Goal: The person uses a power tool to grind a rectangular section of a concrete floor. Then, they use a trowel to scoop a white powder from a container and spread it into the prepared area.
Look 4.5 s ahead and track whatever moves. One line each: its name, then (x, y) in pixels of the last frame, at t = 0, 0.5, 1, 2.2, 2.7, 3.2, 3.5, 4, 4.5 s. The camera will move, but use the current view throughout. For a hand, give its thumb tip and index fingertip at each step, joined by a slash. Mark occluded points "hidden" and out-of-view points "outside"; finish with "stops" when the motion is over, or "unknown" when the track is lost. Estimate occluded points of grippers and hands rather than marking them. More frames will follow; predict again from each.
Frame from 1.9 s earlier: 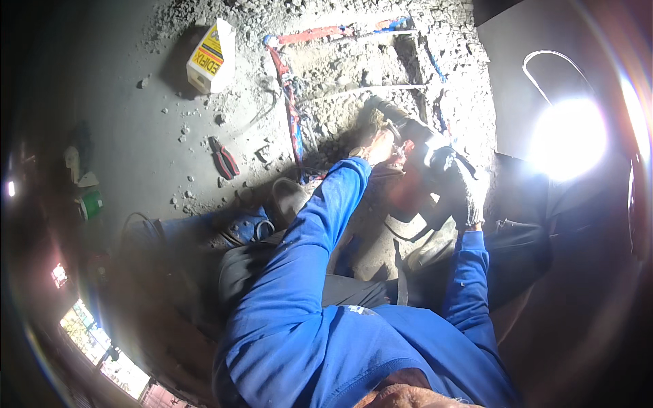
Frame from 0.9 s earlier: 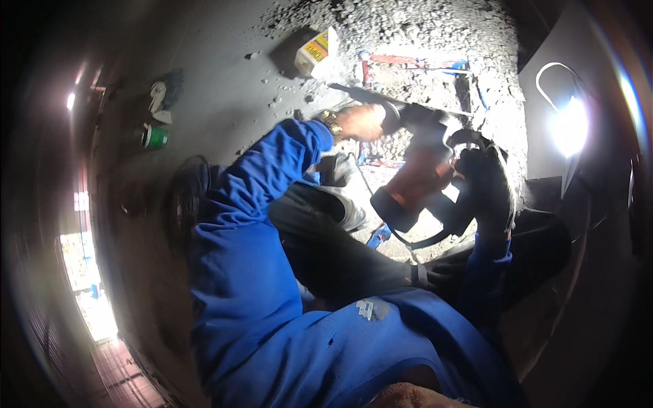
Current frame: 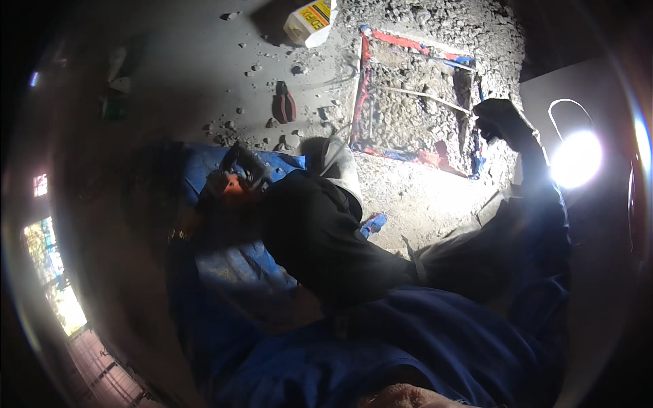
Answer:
orange and black rotary hammer: (231, 190) (247, 211) (256, 209) hidden hidden hidden hidden hidden hidden
white plastic jug scoop with yellow label: (311, 21) (311, 21) hidden (319, 8) (404, 113) (405, 118) (408, 113) (411, 123) (407, 134)
metal masonry trowel: hidden hidden hidden (493, 205) (493, 205) (479, 178) (460, 145) (436, 140) (430, 151)
left hand: (206, 207)/(205, 204) (229, 240)/(227, 237) (256, 158)/(254, 153) (289, 26)/(287, 29) (360, 107)/(354, 114) (379, 124)/(372, 124) (392, 120)/(363, 129) (402, 154)/(392, 146) (413, 104)/(403, 92)
right hand: (482, 110)/(482, 115) (490, 89)/(499, 98) (444, 143)/(445, 145) (455, 234)/(456, 235) (475, 243)/(483, 245) (477, 208)/(475, 208) (465, 172)/(469, 165) (449, 157)/(450, 157) (448, 172)/(445, 168)

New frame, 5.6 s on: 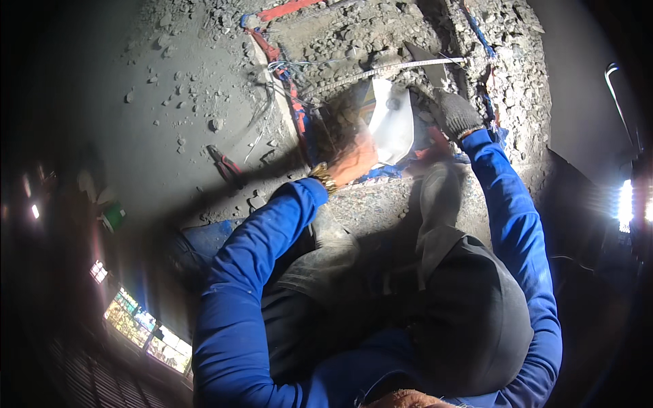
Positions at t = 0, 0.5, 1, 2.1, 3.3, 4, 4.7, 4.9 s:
white plastic jug scoop with yellow label: (382, 120) (376, 121) (348, 139) (386, 116) stops
metal masonry trowel: (428, 69) (446, 107) (431, 62) (442, 73) (456, 78) (440, 72) (432, 75) (430, 105)
left hand: (376, 146)/(366, 137) (378, 163)/(373, 149) (333, 148)/(323, 139) (391, 140)/(388, 143) (404, 142)/(389, 135) (388, 136)/(381, 136) (378, 132)/(375, 135) (388, 133)/(382, 134)
right hand: (437, 107)/(443, 100) (465, 151)/(465, 138) (444, 97)/(445, 92) (442, 106)/(444, 103) (454, 124)/(457, 116) (450, 104)/(452, 102) (438, 108)/(439, 105) (455, 132)/(459, 127)

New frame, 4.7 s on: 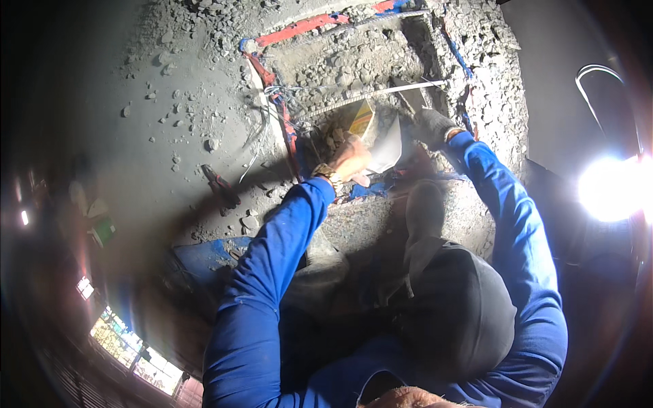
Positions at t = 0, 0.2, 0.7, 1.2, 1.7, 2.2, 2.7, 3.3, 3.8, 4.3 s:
white plastic jug scoop with yellow label: (374, 137) (372, 138) (372, 139) (369, 139) (368, 160) (150, 92) (199, 117) (260, 151) (251, 171) (258, 186)
metal masonry trowel: (413, 100) (411, 129) (404, 133) (402, 138) (456, 154) (437, 144) (423, 144) (345, 167) (338, 173) (367, 167)
left hand: (364, 157)/(360, 160) (373, 157)/(367, 159) (378, 164)/(371, 169) (377, 169)/(369, 171) (319, 188)/(323, 183) (133, 104)/(130, 106) (140, 145)/(136, 151) (214, 154)/(202, 147) (208, 172)/(198, 164) (211, 190)/(204, 180)
right hand: (419, 131)/(419, 128) (436, 153)/(439, 147) (421, 156)/(421, 149) (414, 170)/(422, 160) (454, 202)/(460, 197) (443, 193)/(449, 189) (452, 184)/(450, 172) (374, 176)/(368, 177) (383, 182)/(372, 176) (412, 166)/(407, 167)

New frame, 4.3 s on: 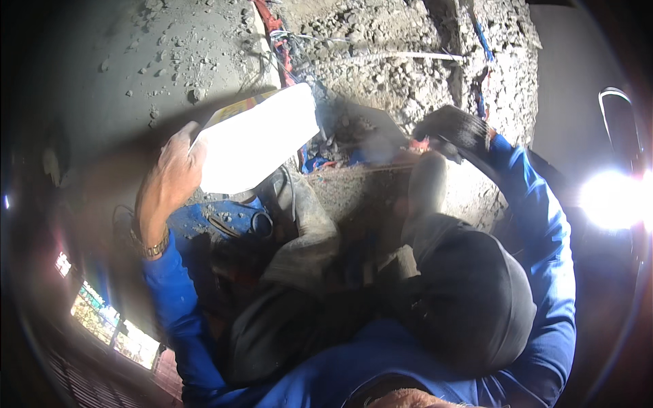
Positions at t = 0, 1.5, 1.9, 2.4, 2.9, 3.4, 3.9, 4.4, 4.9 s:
white plastic jug scoop with yellow label: (255, 139) (283, 147) (290, 140) (339, 118) (350, 114) (358, 108) (366, 112) (372, 111) (382, 100)
metal masonry trowel: (375, 131) (366, 118) (365, 133) (396, 117) (463, 112) (439, 81) (417, 120) (433, 64) (419, 101)
left hand: (197, 142)/(188, 130) (238, 145)/(223, 135) (250, 133)/(236, 128) (317, 125)/(306, 125) (342, 114)/(335, 118) (344, 106)/(340, 116) (344, 131)/(339, 135) (359, 130)/(353, 129) (375, 109)/(373, 118)
right hand: (425, 136)/(419, 136) (394, 129)/(393, 125) (388, 133)/(388, 131) (431, 126)/(432, 134) (466, 140)/(470, 137) (444, 113)/(440, 104) (437, 151)/(438, 147) (440, 97)/(439, 93) (444, 139)/(434, 127)

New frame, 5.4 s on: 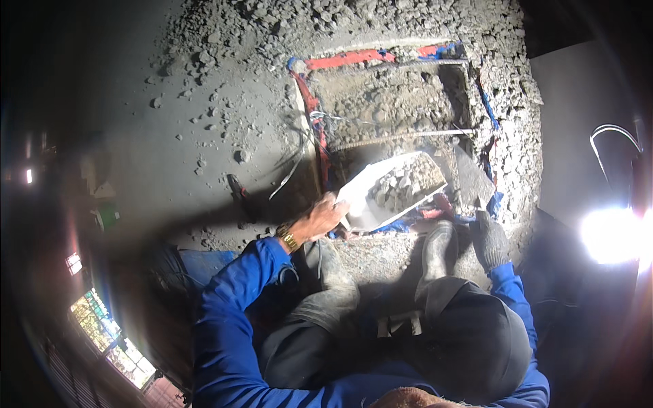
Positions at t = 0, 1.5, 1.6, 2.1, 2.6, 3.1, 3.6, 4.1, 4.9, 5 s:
white plastic jug scoop with yellow label: (392, 191) (214, 145) (229, 147) (223, 181) (236, 194) (245, 194) (250, 195) (265, 198) (287, 226) (302, 232)
metal masonry trowel: (472, 182) (407, 189) (385, 214) (390, 177) (399, 193) (432, 174) (426, 165) (429, 164) (421, 180) (447, 162)
left hand: (337, 217)/(340, 210) (172, 177)/(170, 182) (181, 180)/(177, 182) (180, 215)/(178, 214) (188, 225)/(174, 217) (202, 225)/(190, 219) (194, 222)/(178, 222) (209, 220)/(194, 221) (242, 230)/(237, 233) (255, 233)/(250, 234)
right hand: (473, 224)/(476, 215) (424, 201)/(426, 205) (411, 213)/(412, 213) (413, 180)/(422, 191) (424, 190)/(434, 194) (458, 164)/(459, 162) (451, 156)/(455, 153) (452, 158)/(455, 154) (448, 162)/(451, 158) (463, 153)/(467, 149)

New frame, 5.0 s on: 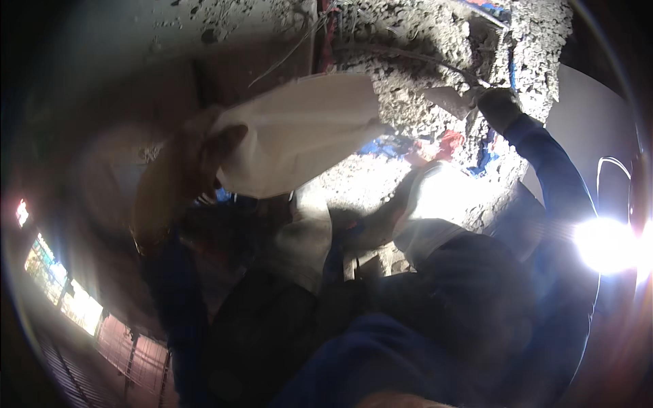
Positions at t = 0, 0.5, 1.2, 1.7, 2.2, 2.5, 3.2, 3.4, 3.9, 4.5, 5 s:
white plastic jug scoop with yellow label: (296, 133) (338, 131) (357, 104) (376, 105) (373, 104) (383, 103) stops
metal masonry trowel: (451, 100) (423, 98) (478, 112) (454, 95) (431, 98) (453, 73) (453, 84) (448, 85) (454, 86) (420, 112) (425, 117)
left hand: (224, 128)/(212, 132) (306, 134)/(267, 144) (347, 114)/(340, 115) (378, 119)/(366, 118) (385, 123)/(381, 108) (386, 121)/(382, 120) (383, 120)/(377, 122) (369, 119)/(366, 120) (386, 117)/(380, 119) (379, 117)/(375, 115) (376, 120)/(370, 124)
right hand: (472, 99)/(476, 97) (455, 115)/(459, 113) (485, 154)/(483, 145) (439, 122)/(441, 117) (450, 144)/(452, 135) (451, 104)/(452, 101) (454, 113)/(455, 112) (436, 115)/(434, 116) (451, 120)/(450, 116) (435, 147)/(434, 144) (440, 160)/(441, 151)

